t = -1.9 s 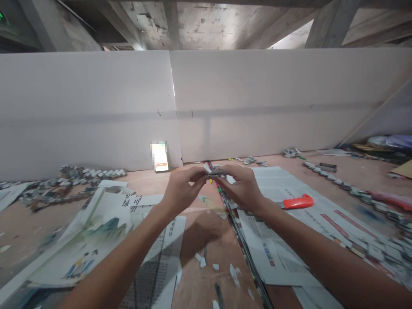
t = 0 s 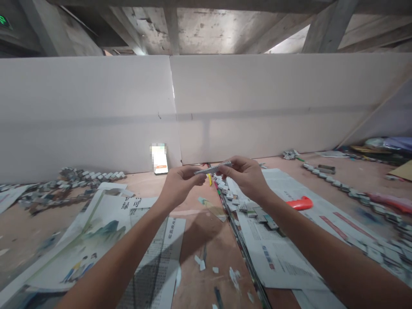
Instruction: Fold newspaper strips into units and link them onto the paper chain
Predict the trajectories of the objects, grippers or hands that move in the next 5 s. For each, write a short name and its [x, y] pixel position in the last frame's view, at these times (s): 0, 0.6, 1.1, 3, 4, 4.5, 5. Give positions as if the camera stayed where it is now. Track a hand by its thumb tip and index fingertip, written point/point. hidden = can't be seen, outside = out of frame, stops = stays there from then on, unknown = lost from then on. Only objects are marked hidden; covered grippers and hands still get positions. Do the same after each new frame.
folded newspaper strip: [213, 169] [212, 170] [205, 183] [202, 187] [194, 240] [192, 244] [190, 249]
left hand: [204, 175]/[205, 173] [199, 168]/[201, 169] [193, 176]/[189, 182] [171, 156]/[152, 149] [178, 229]/[172, 245] [180, 247]/[184, 230] [180, 239]/[186, 229]
right hand: [219, 168]/[219, 170] [223, 172]/[225, 174] [213, 189]/[218, 192] [209, 193]/[213, 197] [209, 252]/[219, 264] [204, 257]/[216, 266] [208, 252]/[199, 251]

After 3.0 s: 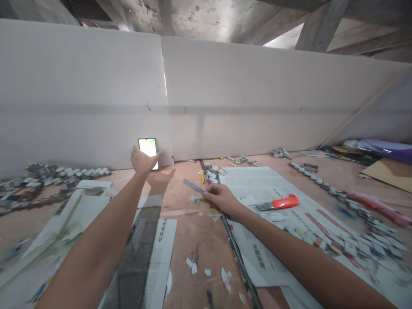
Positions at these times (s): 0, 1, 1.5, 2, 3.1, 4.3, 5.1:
folded newspaper strip: [195, 187] [188, 249] [185, 253] [183, 261] [193, 254] [188, 256] [204, 257]
left hand: [162, 152]/[141, 144] [170, 237]/[164, 254] [172, 258]/[176, 237] [172, 251]/[178, 236] [185, 278]/[185, 264] [184, 289]/[190, 282] [192, 284]/[191, 280]
right hand: [203, 193]/[207, 197] [204, 263]/[213, 272] [199, 270]/[212, 277] [204, 266]/[193, 262] [199, 283]/[185, 275] [197, 293]/[193, 283] [198, 266]/[196, 249]

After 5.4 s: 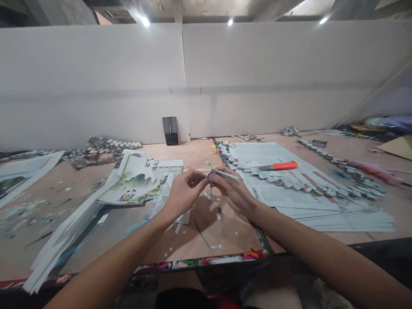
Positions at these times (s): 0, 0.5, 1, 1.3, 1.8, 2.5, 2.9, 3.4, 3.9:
folded newspaper strip: [218, 173] [222, 176] [230, 174] [230, 176] [231, 176] [203, 195] [203, 192] stops
left hand: [210, 179]/[208, 181] [209, 177]/[207, 181] [211, 180]/[209, 181] [209, 180]/[209, 183] [203, 173]/[203, 180] [205, 175]/[202, 181] [204, 174]/[203, 182] [203, 176]/[208, 172] [199, 178]/[204, 174]
right hand: [212, 175]/[210, 176] [213, 176]/[211, 175] [216, 171]/[215, 173] [215, 173]/[214, 174] [215, 173]/[214, 178] [211, 198]/[199, 195] [210, 201]/[197, 199] [210, 199]/[197, 197] [214, 202]/[200, 201]

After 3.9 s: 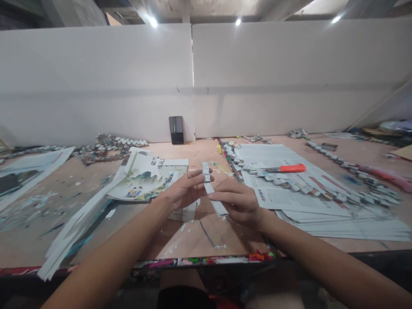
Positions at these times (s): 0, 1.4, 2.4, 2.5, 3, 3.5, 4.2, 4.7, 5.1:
folded newspaper strip: [210, 188] [211, 176] [212, 178] [213, 180] [214, 178] [213, 178] [165, 145] [166, 147] [172, 149]
clear triangular ruler: hidden hidden hidden hidden hidden hidden [174, 201] [196, 173] [220, 144]
left hand: [207, 177]/[211, 173] [208, 175]/[214, 172] [210, 185]/[216, 182] [212, 186]/[216, 187] [213, 185]/[216, 192] [215, 179]/[212, 194] [169, 146]/[165, 156] [166, 149]/[162, 157] [171, 149]/[168, 161]
right hand: [221, 201]/[207, 199] [212, 183]/[215, 183] [215, 179]/[210, 173] [215, 181]/[211, 170] [219, 181]/[211, 172] [218, 183]/[211, 173] [196, 181]/[186, 177] unknown

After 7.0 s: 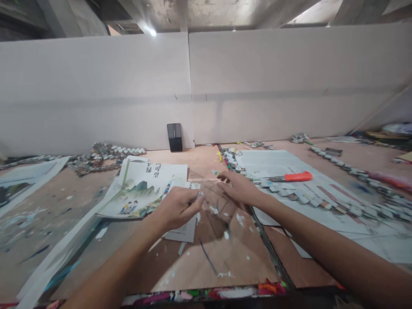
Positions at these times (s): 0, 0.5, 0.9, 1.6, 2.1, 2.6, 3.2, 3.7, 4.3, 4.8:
folded newspaper strip: [200, 195] [217, 207] [217, 206] [218, 205] [217, 202] [205, 180] [206, 148] [206, 137] [228, 129] [232, 129]
zigzag paper chain: [309, 200] [309, 200] [309, 200] [309, 200] [309, 200] [309, 200] [313, 201] [257, 181] [264, 187] [266, 188]
left hand: [202, 198]/[190, 211] [216, 211]/[211, 224] [219, 211]/[214, 226] [219, 208]/[208, 227] [216, 201]/[205, 221] [204, 179]/[201, 189] [211, 148]/[213, 155] [210, 139]/[215, 140] [213, 146]/[208, 143] [206, 138]/[210, 142]
right hand: [219, 184]/[217, 181] [217, 213]/[218, 212] [218, 212]/[223, 210] [218, 207]/[230, 216] [217, 201]/[222, 214] [218, 175]/[220, 183] [226, 164]/[227, 157] [214, 149]/[210, 143] [232, 126]/[234, 127] [235, 124]/[232, 119]

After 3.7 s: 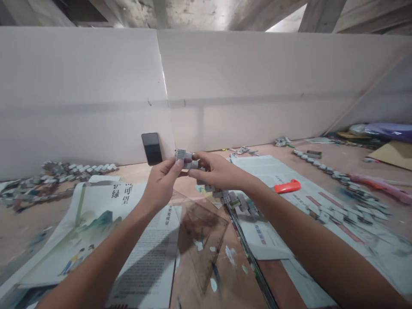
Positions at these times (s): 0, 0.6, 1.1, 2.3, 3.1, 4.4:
folded newspaper strip: [181, 156] [207, 147] [211, 148] [195, 159] [198, 152] [192, 160]
zigzag paper chain: [248, 204] [256, 216] [261, 219] [260, 227] [262, 232] [292, 215]
left hand: [185, 160]/[193, 159] [189, 169]/[183, 165] [179, 161]/[184, 166] [185, 166]/[194, 166] [191, 171]/[194, 169] [172, 160]/[173, 159]
right hand: [191, 172]/[187, 162] [211, 143]/[214, 143] [215, 142]/[210, 135] [202, 156]/[202, 153] [206, 149]/[205, 148] [192, 164]/[193, 170]

